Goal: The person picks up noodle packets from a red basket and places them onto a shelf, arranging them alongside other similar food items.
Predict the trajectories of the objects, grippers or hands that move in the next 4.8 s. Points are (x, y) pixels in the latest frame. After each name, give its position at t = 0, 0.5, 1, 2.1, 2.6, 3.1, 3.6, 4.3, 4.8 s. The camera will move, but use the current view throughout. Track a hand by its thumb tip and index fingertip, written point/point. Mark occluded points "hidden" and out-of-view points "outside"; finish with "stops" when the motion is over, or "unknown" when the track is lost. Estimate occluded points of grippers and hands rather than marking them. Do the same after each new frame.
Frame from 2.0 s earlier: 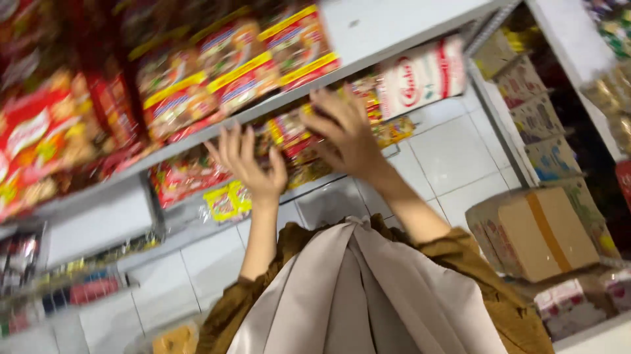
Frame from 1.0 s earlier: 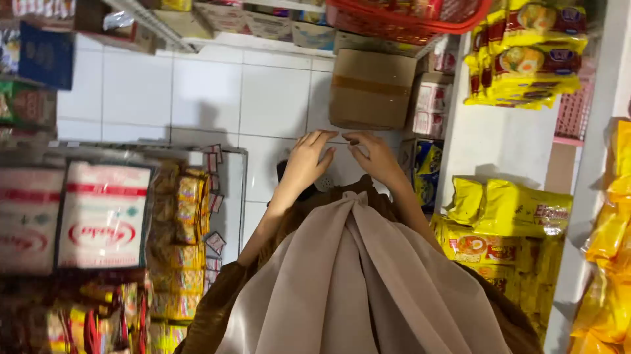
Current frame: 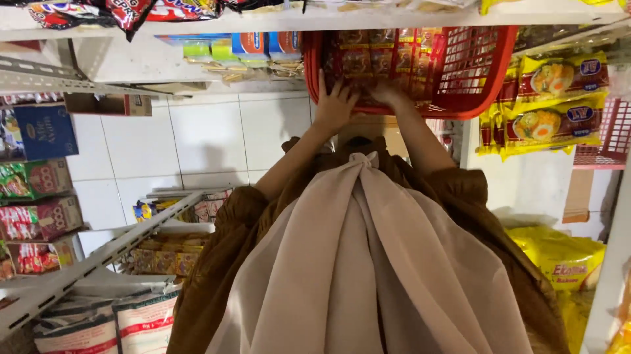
red and yellow Sedaap sachet strip: hidden (348, 66) (371, 63) (370, 174) (358, 209) (326, 274) (272, 343) outside outside
left hand: (362, 112)/(357, 90) (364, 114)/(357, 93) (359, 86)/(347, 75) (361, 177)/(358, 150) (346, 248)/(338, 227) (320, 292)/(302, 266) outside outside outside
right hand: (360, 83)/(364, 76) (344, 67)/(340, 73) (394, 66)/(382, 63) (383, 223)/(387, 196) (370, 250)/(372, 233) (335, 295)/(327, 267) (297, 352)/(279, 327) outside outside

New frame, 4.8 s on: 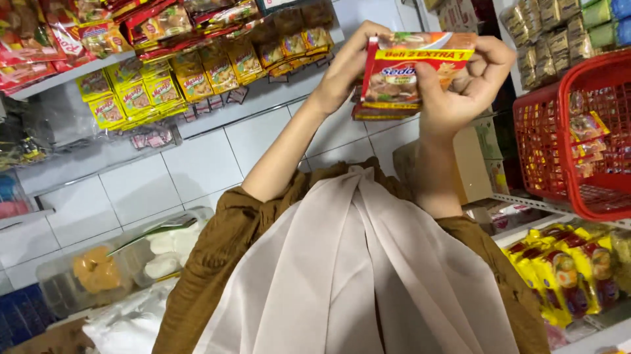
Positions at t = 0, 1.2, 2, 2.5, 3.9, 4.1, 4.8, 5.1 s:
red and yellow Sedaap sachet strip: (414, 74) outside outside outside stops
red and yellow Sedaap sachet strip: hidden hidden hidden hidden hidden hidden (566, 136) (581, 136)
left hand: (371, 66)/(386, 40) outside outside outside (560, 128)/(586, 120) (549, 125)/(569, 119) (534, 136)/(544, 128) (556, 133)/(554, 127)
right hand: (426, 65)/(480, 43) (251, 8)/outside outside outside (582, 154)/(596, 153) (586, 146)/(593, 145) (559, 132)/(560, 139) (590, 144)/(592, 151)

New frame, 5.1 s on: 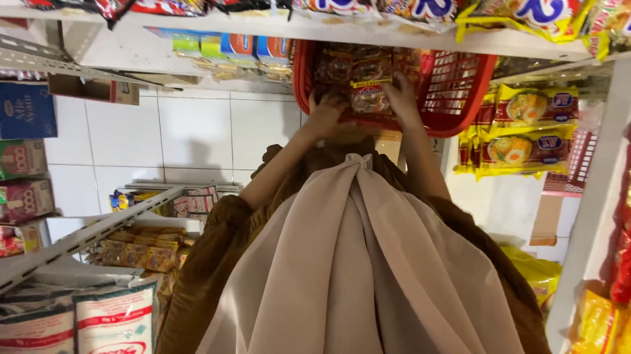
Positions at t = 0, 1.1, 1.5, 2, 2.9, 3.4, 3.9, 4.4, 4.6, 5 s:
red and yellow Sedaap sachet strip: (371, 84) (253, 283) outside outside outside outside outside hidden hidden hidden
left hand: (354, 122)/(349, 106) (239, 305)/(247, 267) outside outside outside outside outside outside outside (327, 281)/(315, 255)
right hand: (384, 84)/(393, 72) (312, 300)/(284, 289) outside outside outside outside outside outside outside (339, 254)/(336, 243)

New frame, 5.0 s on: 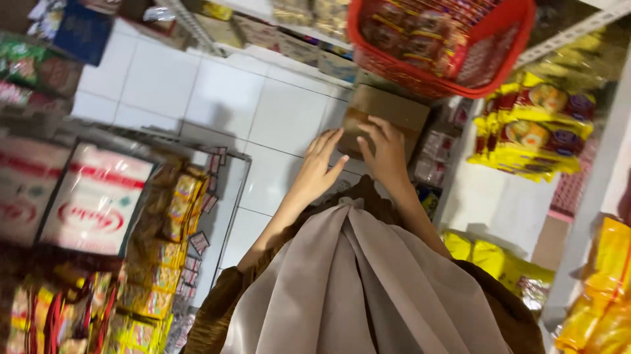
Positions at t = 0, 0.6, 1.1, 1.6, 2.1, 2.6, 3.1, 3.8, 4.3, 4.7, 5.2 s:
red and yellow Sedaap sachet strip: hidden (389, 29) (389, 29) (391, 25) (374, 38) (287, 127) (173, 351) outside outside outside outside
left hand: (344, 158)/(338, 130) (381, 57)/(387, 33) (378, 48)/(380, 43) (378, 35)/(380, 28) (360, 30)/(390, 23) (271, 145)/(289, 110) outside/(155, 321) outside outside outside outside
right hand: (359, 140)/(360, 127) (404, 69)/(408, 60) (381, 62)/(383, 65) (402, 21)/(396, 21) (400, 80)/(402, 64) (299, 184)/(282, 142) (252, 303)/(224, 281) outside outside outside outside

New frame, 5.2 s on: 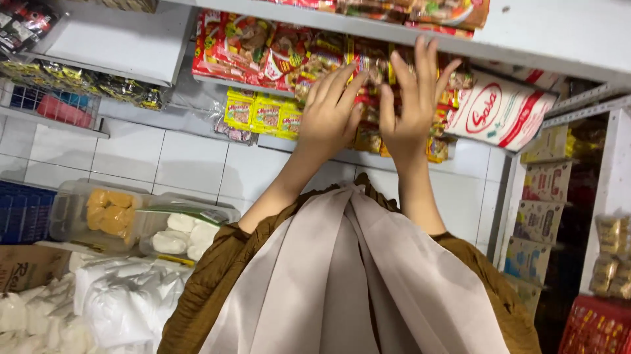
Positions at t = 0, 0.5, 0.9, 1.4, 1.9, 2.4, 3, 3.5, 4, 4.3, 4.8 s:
left hand: (358, 107)/(363, 72) (370, 202)/(380, 182) (434, 266)/(448, 254) (565, 352)/(582, 348) outside outside outside outside outside outside outside
right hand: (386, 83)/(391, 53) (389, 212)/(399, 196) (463, 285)/(477, 271) outside outside outside outside outside outside outside outside

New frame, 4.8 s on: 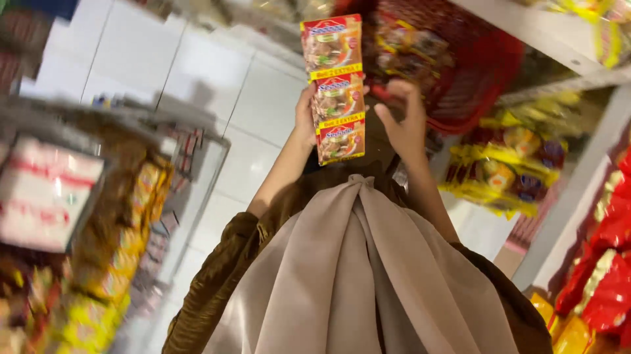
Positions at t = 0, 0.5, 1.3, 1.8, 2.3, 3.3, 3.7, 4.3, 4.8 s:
red and yellow Sedaap sachet strip: (336, 90) (178, 219) outside outside outside outside hidden hidden hidden
left hand: (312, 82)/(350, 73) (157, 227)/(174, 187) outside outside outside outside (102, 342)/(93, 335) (300, 247)/(309, 238) (324, 124)/(336, 103)
right hand: (376, 106)/(390, 84) (244, 256)/(215, 236) outside outside outside outside outside outside (347, 124)/(351, 111)

